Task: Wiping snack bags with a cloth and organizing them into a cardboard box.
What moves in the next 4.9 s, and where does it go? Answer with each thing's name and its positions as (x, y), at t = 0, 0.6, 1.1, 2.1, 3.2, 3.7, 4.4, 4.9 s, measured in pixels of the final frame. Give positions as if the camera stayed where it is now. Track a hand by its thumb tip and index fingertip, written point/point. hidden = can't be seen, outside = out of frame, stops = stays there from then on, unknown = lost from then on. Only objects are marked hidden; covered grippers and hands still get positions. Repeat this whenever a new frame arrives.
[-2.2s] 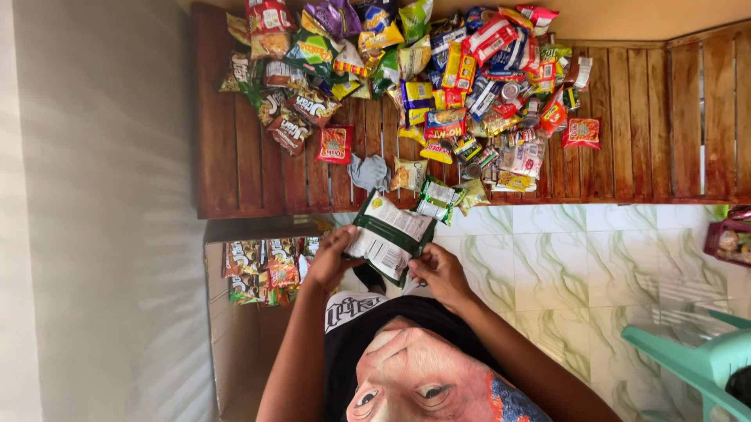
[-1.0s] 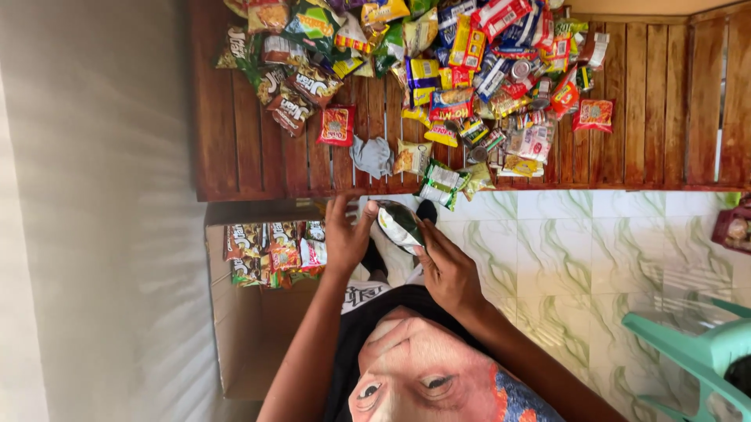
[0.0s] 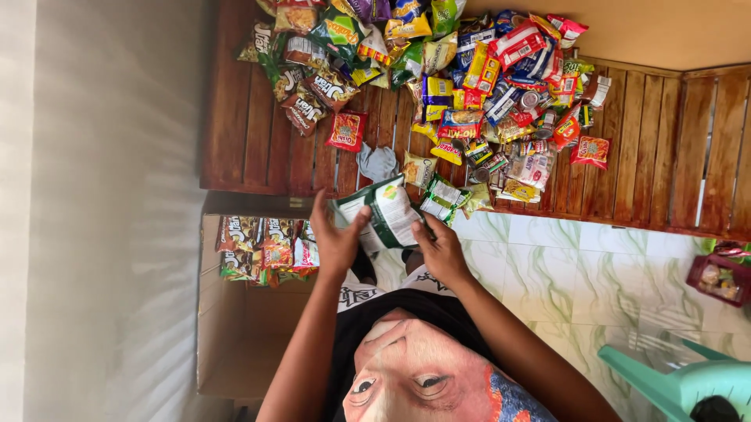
green Piattos snack bag: (380, 216) (354, 236) (345, 248) (359, 209) (396, 239) (390, 213) (367, 215) (367, 215)
light blue cloth: (377, 163) (377, 163) (365, 161) (383, 195) (404, 210) (435, 221) (439, 237) (407, 232)
left hand: (365, 210)/(333, 193) (314, 209)/(323, 207) (323, 219)/(325, 218) (309, 211)/(332, 214) (390, 227)/(394, 230) (362, 213)/(378, 205) (352, 224)/(347, 223) (382, 233)/(364, 229)
right hand: (412, 224)/(408, 212) (367, 231)/(371, 232) (363, 184)/(350, 162) (379, 178)/(391, 158) (396, 211)/(394, 198) (438, 201)/(423, 204) (428, 237)/(440, 229) (402, 227)/(405, 224)

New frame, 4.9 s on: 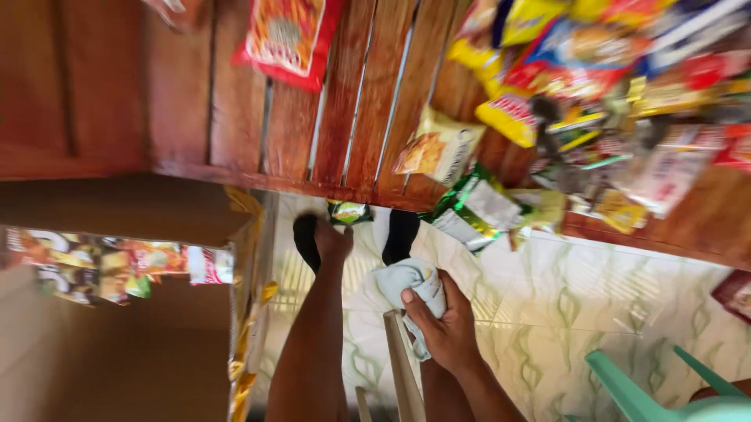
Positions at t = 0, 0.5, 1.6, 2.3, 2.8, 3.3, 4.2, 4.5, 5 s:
green Piattos snack bag: (350, 212) (357, 231) hidden hidden hidden hidden hidden hidden hidden
light blue cloth: (411, 291) (404, 276) outside hidden hidden hidden hidden hidden outside
left hand: (351, 224)/(321, 213) (350, 220)/(335, 208) (335, 395)/(375, 380) unknown
right hand: (406, 293)/(411, 278) (400, 285)/(405, 267) (414, 369)/(413, 309) unknown

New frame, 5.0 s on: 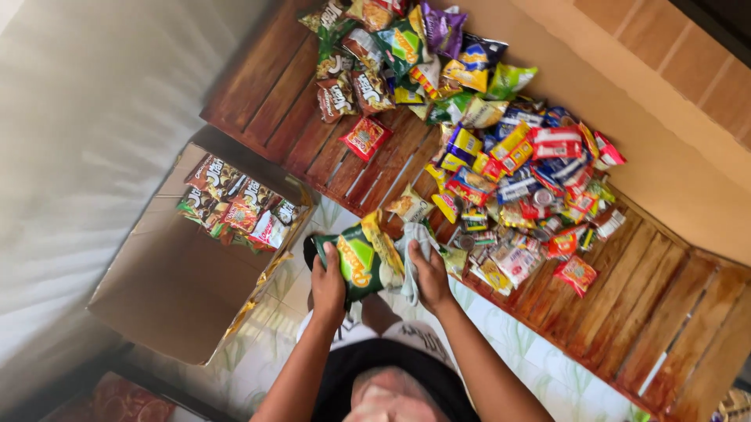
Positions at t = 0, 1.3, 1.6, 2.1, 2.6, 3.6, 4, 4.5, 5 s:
green Piattos snack bag: (359, 258) (304, 216) (267, 231) (261, 214) (268, 191) (254, 200) stops
light blue cloth: (415, 252) (387, 181) stops
brown Mang Juan chicharron bag: (372, 90) (372, 90) (372, 90) (372, 90) (372, 90) (372, 90) (372, 90) (386, 109) (381, 167)
left hand: (327, 245)/(340, 248) (279, 209)/(287, 210) (249, 229)/(254, 229) (246, 215)/(250, 216) (263, 195)/(267, 196) (247, 220)/(239, 222) (325, 181)/(330, 183) (363, 129)/(368, 136) (365, 174)/(364, 184)
right hand: (413, 243)/(405, 234) (325, 213)/(327, 205) (282, 228)/(289, 219) (278, 211)/(286, 208) (273, 210)/(276, 192) (273, 215)/(273, 208) (387, 144)/(394, 139) (398, 137)/(404, 136) (394, 208)/(389, 214)

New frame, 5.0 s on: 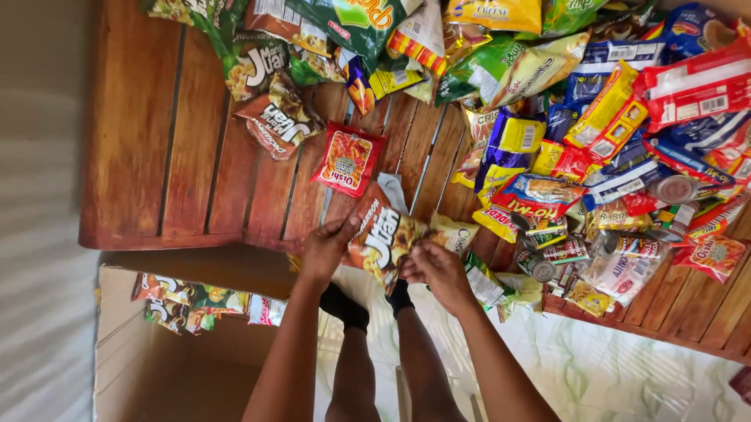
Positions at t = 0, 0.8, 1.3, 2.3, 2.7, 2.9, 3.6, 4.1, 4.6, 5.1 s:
brown Mang Juan chicharron bag: (383, 239) (372, 280) (382, 313) (375, 416) (385, 399) (390, 400) (386, 414) (396, 389) (392, 388) (376, 361)
left hand: (354, 219)/(359, 229) (337, 244)/(346, 257) (367, 249)/(369, 257) (389, 282)/(386, 291) (398, 280)/(393, 288) (396, 277)/(388, 279) (378, 270)/(390, 280) (363, 290)/(385, 287) (350, 299)/(374, 296) (340, 282)/(361, 286)
right hand: (416, 250)/(411, 256) (412, 280)/(407, 287) (414, 317)/(406, 322) (409, 388)/(399, 387) (422, 380)/(412, 392) (431, 377)/(417, 384) (421, 411)/(401, 398) (401, 392)/(390, 394) (422, 372)/(405, 387) (466, 361)/(423, 369)

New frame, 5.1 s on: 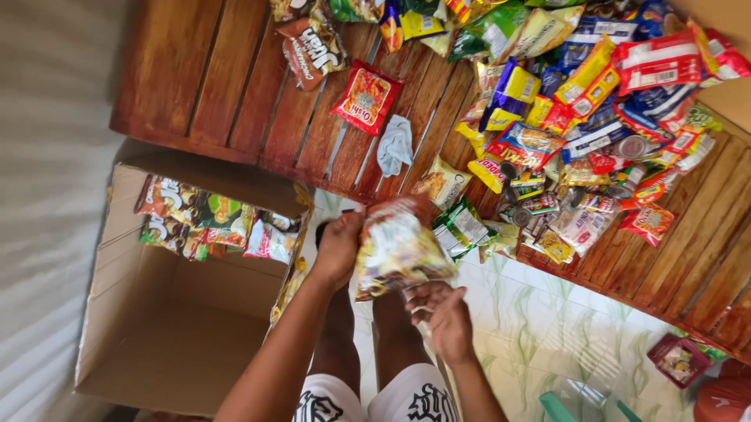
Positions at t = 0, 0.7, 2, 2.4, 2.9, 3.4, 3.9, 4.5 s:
light blue cloth: (395, 145) (395, 145) (501, 377) outside (580, 359) (582, 419) outside (571, 304)
brown Mang Juan chicharron bag: (399, 247) (346, 242) (425, 312) (474, 332) (494, 375) (460, 318) (459, 326) (505, 415)
left hand: (356, 210)/(375, 217) (329, 225)/(339, 225) (412, 290)/(426, 286) (440, 314)/(448, 296) (460, 351)/(506, 319) (360, 307)/(467, 271) (441, 345)/(452, 307) outside/(515, 378)
right hand: (464, 288)/(423, 293) (408, 215)/(402, 216) (472, 373)/(486, 331) outside/(556, 409) (573, 366)/(571, 334) (537, 421)/(534, 420) outside (559, 313)/(565, 270)

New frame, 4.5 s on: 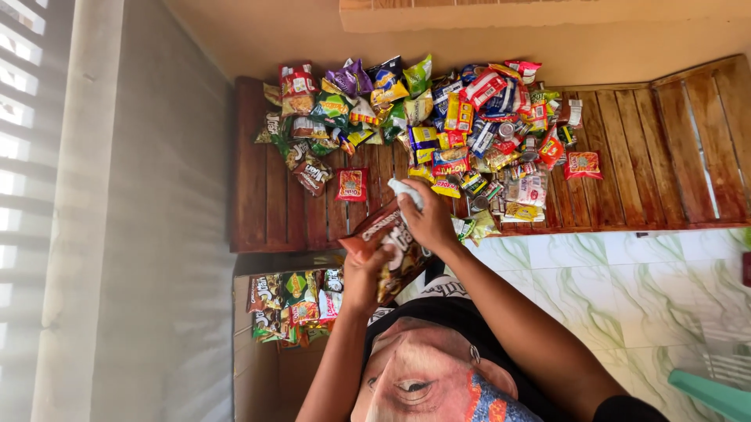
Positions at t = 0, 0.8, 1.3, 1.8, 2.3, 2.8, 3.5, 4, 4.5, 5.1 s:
light blue cloth: (405, 192) (377, 213) (376, 230) (392, 237) (426, 213) (411, 219) (372, 269) (355, 254) (349, 204) (328, 252)
brown Mang Juan chicharron bag: (387, 246) (387, 261) (390, 272) (391, 274) (373, 250) (375, 241) (351, 245) (342, 249) (357, 246) (350, 265)
left hand: (391, 245)/(388, 231) (393, 261)/(385, 240) (400, 274)/(395, 261) (396, 279)/(390, 245) (365, 254)/(368, 238) (347, 241)/(364, 228) (325, 241)/(353, 224) (300, 237)/(341, 211) (321, 243)/(352, 224) (329, 244)/(347, 225)
right hand: (400, 198)/(402, 183) (394, 204)/(386, 193) (374, 238)/(368, 229) (374, 247)/(373, 231) (419, 195)/(412, 192) (402, 214)/(396, 208) (376, 286)/(365, 249) (361, 263)/(354, 251) (363, 220)/(358, 204) (329, 265)/(323, 248)

